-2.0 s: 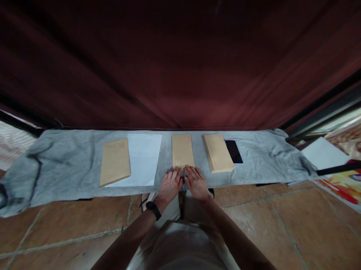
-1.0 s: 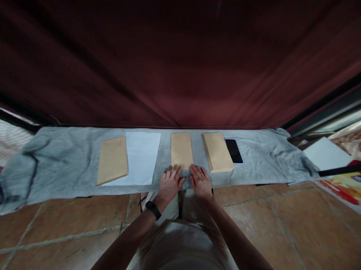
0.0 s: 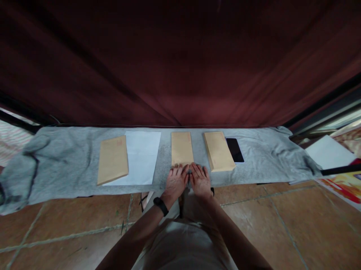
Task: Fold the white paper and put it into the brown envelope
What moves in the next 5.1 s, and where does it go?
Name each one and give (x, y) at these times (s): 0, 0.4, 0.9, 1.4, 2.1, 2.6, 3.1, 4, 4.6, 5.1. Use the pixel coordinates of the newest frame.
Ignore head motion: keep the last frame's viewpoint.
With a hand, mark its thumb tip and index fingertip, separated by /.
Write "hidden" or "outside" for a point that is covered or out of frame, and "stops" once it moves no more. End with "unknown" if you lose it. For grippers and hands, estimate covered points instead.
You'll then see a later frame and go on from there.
brown paper envelope: (182, 150) (182, 150) (182, 150) (182, 150) (182, 150) (182, 147) (183, 140) (184, 150) stops
left hand: (187, 175)/(189, 166) (180, 177)/(181, 166) (177, 177)/(176, 167) (177, 177)/(176, 167) (181, 178)/(181, 168) (182, 174)/(183, 167) (180, 160)/(181, 159) (178, 165)/(174, 168) (174, 168)/(173, 168) (182, 182)/(184, 172)
right hand: (191, 175)/(190, 166) (192, 175)/(190, 165) (182, 177)/(180, 168) (192, 176)/(190, 167) (193, 173)/(191, 166) (193, 163)/(193, 162) (193, 158)/(189, 156) (193, 165)/(192, 161) (186, 180)/(183, 170) (186, 181)/(184, 170)

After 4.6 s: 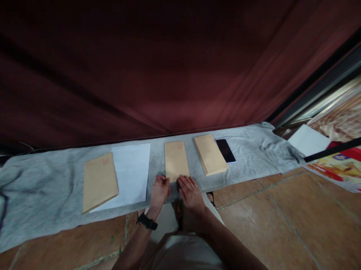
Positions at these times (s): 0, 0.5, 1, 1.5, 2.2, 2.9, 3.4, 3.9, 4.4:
left hand: (168, 179)/(167, 179) (178, 193)/(178, 182) (179, 192)/(179, 181) (174, 192)/(174, 180) (175, 192)/(176, 181) (178, 194)/(176, 182) (176, 193)/(174, 181) (173, 194)/(171, 181) (175, 193)/(177, 181)

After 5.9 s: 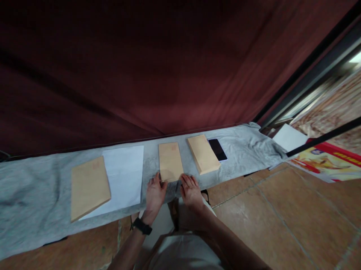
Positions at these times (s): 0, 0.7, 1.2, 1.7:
brown paper envelope: (170, 161) (175, 155) (166, 154) (170, 162)
left hand: (165, 181)/(160, 173) (173, 177)/(168, 168) (171, 179)/(168, 176) (167, 180)/(165, 177)
right hand: (181, 188)/(179, 178) (175, 179)/(171, 174) (175, 172)/(174, 173) (187, 176)/(187, 176)

